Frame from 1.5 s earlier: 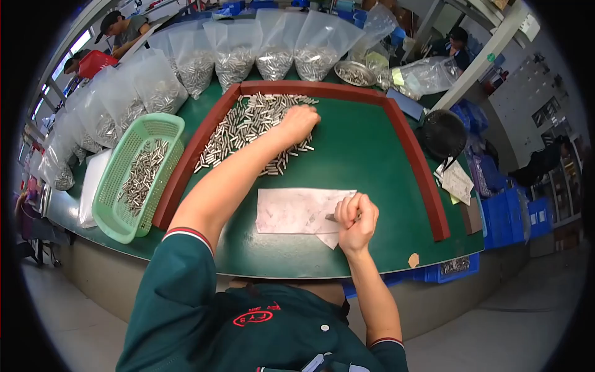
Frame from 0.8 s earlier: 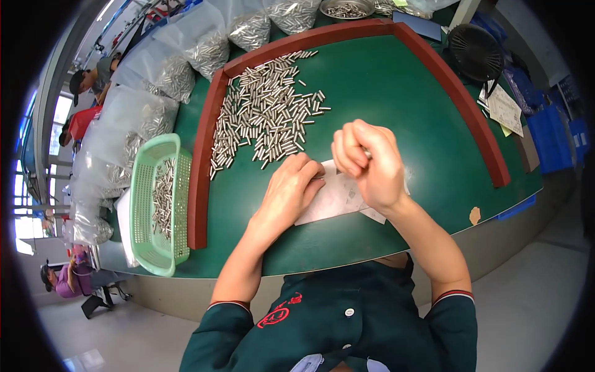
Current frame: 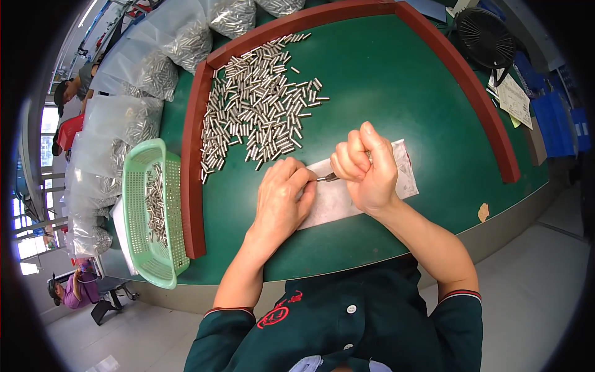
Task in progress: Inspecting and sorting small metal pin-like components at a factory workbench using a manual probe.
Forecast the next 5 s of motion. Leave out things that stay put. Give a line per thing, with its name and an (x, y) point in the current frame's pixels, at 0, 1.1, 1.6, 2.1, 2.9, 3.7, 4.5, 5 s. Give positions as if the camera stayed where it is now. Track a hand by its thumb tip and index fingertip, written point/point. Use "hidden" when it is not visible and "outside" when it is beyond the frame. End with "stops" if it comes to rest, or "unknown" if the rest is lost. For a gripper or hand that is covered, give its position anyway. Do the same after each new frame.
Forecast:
small metal pin: (319, 179) (315, 180) (292, 160) (269, 165) hidden hidden hidden hidden
small metal pin: hidden hidden hidden hidden (319, 162) (317, 180) (319, 178) (298, 164)
left hand: (308, 185)/(308, 181) (313, 187)/(313, 178) (284, 161)/(294, 156) (266, 145)/(273, 156) (310, 162)/(307, 159) (315, 184)/(309, 182) (316, 181)/(310, 182) (290, 161)/(304, 156)
right hand: (366, 121)/(367, 166) (318, 135)/(333, 173) (348, 120)/(359, 159) unknown

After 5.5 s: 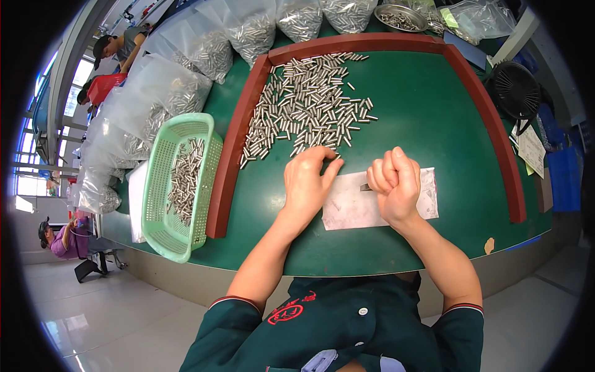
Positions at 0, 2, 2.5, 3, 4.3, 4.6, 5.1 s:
handful of metal pins: hidden (319, 166) (323, 169) (299, 156) (326, 171) (324, 187) (309, 169)
left hand: (335, 163)/(327, 160) (335, 168)/(334, 167) (336, 167)/(342, 167) (321, 143)/(322, 152) (342, 170)/(346, 166) (340, 164)/(349, 162) (309, 143)/(317, 162)

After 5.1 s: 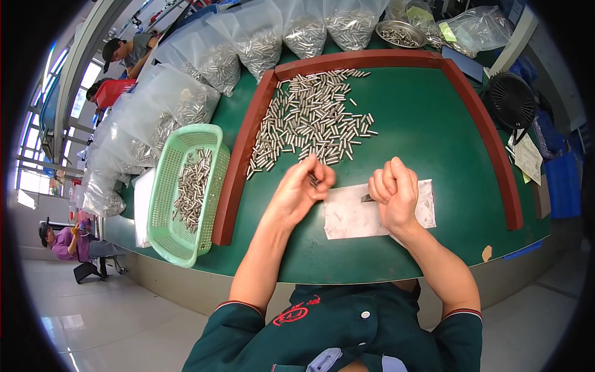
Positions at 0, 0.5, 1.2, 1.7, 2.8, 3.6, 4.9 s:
small metal pin: hidden hidden (343, 172) (354, 195) (353, 204) hidden hidden
handful of metal pins: (313, 180) (319, 184) (326, 190) (331, 198) hidden hidden (320, 171)
left hand: (313, 155)/(321, 174) (331, 167)/(327, 164) (337, 172)/(344, 170) (349, 199)/(347, 196) (348, 207)/(345, 205) (338, 202)/(333, 202) (336, 164)/(332, 167)

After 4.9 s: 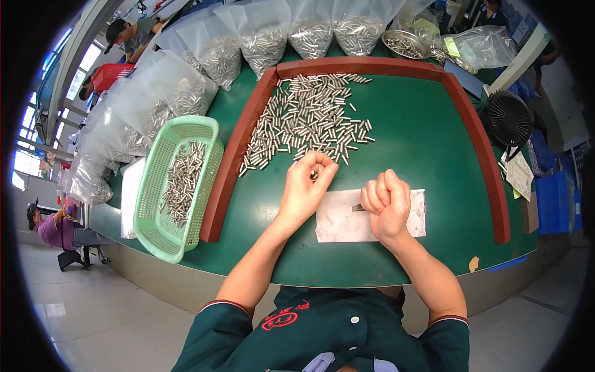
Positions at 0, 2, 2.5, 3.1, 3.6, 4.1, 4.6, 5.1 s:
small metal pin: hidden hidden (333, 173) (349, 207) (347, 209) (346, 209) (346, 208) (333, 185)
left hand: (331, 168)/(327, 171) (322, 170)/(314, 169) (331, 181)/(329, 174) (340, 211)/(339, 207) (342, 211)/(338, 208) (340, 210)/(337, 209) (342, 211)/(337, 209) (327, 183)/(333, 182)

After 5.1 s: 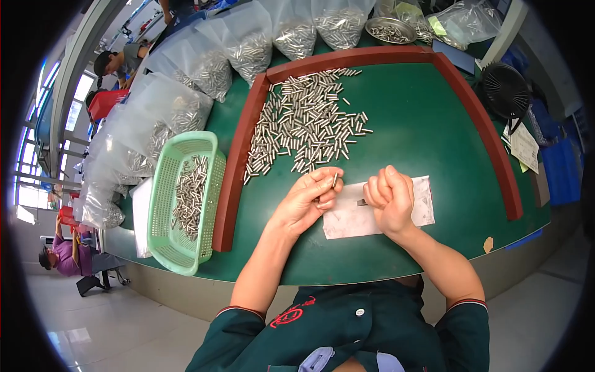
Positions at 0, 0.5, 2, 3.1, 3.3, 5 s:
left hand: (328, 179)/(335, 177) (309, 160)/(314, 174) (299, 162)/(306, 161) (235, 159)/(226, 152) (307, 162)/(305, 159) (326, 169)/(315, 170)

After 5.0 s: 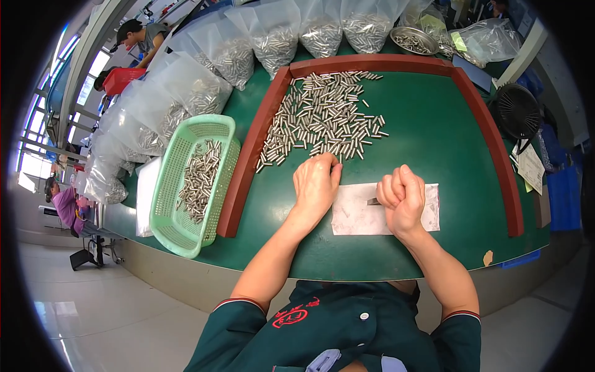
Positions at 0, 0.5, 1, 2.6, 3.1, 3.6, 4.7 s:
left hand: (339, 168)/(329, 168) (343, 165)/(340, 166) (340, 171)/(344, 169) (329, 166)/(321, 166) (338, 167)/(335, 172) (345, 165)/(336, 161) (339, 165)/(348, 170)

